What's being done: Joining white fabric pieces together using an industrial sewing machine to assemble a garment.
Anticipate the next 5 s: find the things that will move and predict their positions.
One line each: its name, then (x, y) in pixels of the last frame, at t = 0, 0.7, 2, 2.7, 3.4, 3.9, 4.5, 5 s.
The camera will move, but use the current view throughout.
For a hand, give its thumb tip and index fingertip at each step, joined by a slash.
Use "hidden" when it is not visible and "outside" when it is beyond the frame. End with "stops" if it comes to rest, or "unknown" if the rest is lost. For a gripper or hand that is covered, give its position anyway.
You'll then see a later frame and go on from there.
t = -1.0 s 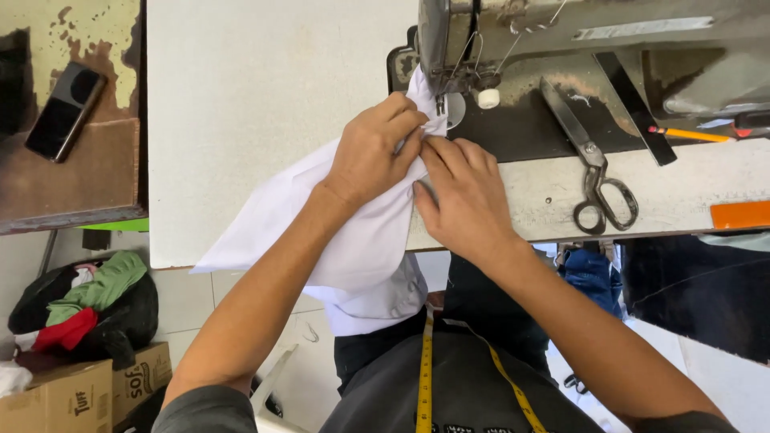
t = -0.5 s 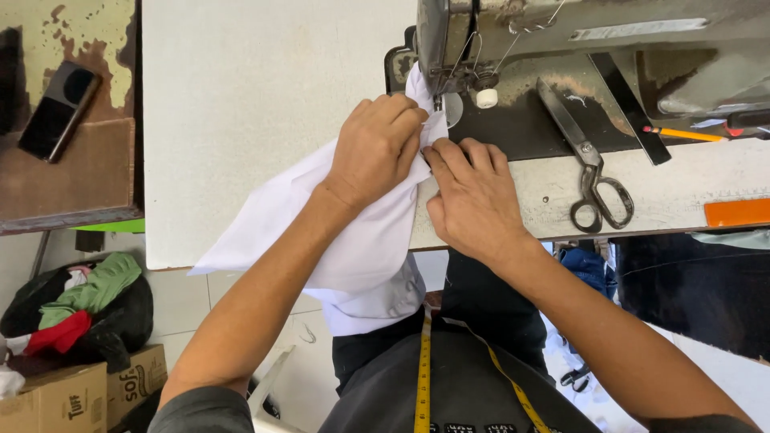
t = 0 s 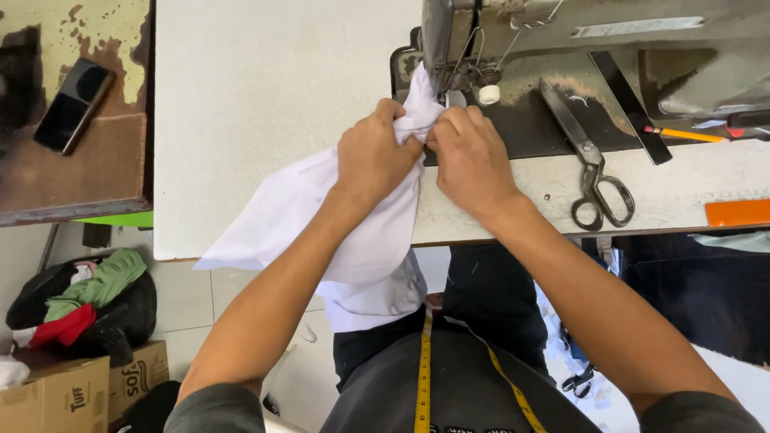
white fabric garment piece: (359, 233) (365, 216) (375, 215) (347, 199) (348, 196) (353, 192) (350, 191) (370, 221)
left hand: (412, 141)/(398, 118) (429, 100)/(414, 103) (441, 126)/(436, 130) (444, 148)/(447, 141) (442, 129)/(436, 119) (432, 130)/(434, 123) (443, 137)/(443, 138) (445, 145)/(448, 119)
right hand: (431, 139)/(436, 146) (451, 180)/(437, 161) (454, 189)/(447, 168) (452, 190)/(451, 169) (445, 182)/(450, 147) (448, 183)/(453, 149) (452, 180)/(454, 149) (446, 179)/(449, 133)

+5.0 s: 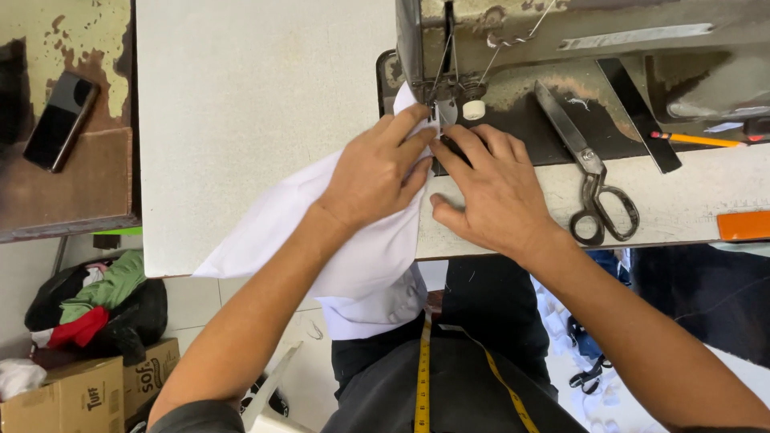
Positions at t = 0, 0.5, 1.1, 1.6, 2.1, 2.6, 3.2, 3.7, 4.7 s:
white fabric garment piece: (353, 241) (356, 240) (329, 217) (319, 201) (318, 201) (316, 201) (325, 208) (317, 197) (319, 192)
left hand: (430, 159)/(434, 131) (423, 152)/(423, 135) (425, 149)/(420, 127) (398, 137)/(407, 139) (399, 143)/(410, 148) (406, 147)/(409, 141) (404, 134)/(412, 141) (422, 142)/(423, 129) (419, 126)/(421, 128)
right hand: (432, 195)/(435, 145) (436, 180)/(434, 137) (435, 132)/(436, 136) (437, 133)/(438, 132) (436, 131)/(440, 132) (438, 131)/(442, 131) (437, 130)/(442, 133) (436, 136)/(444, 144) (432, 167)/(431, 135)

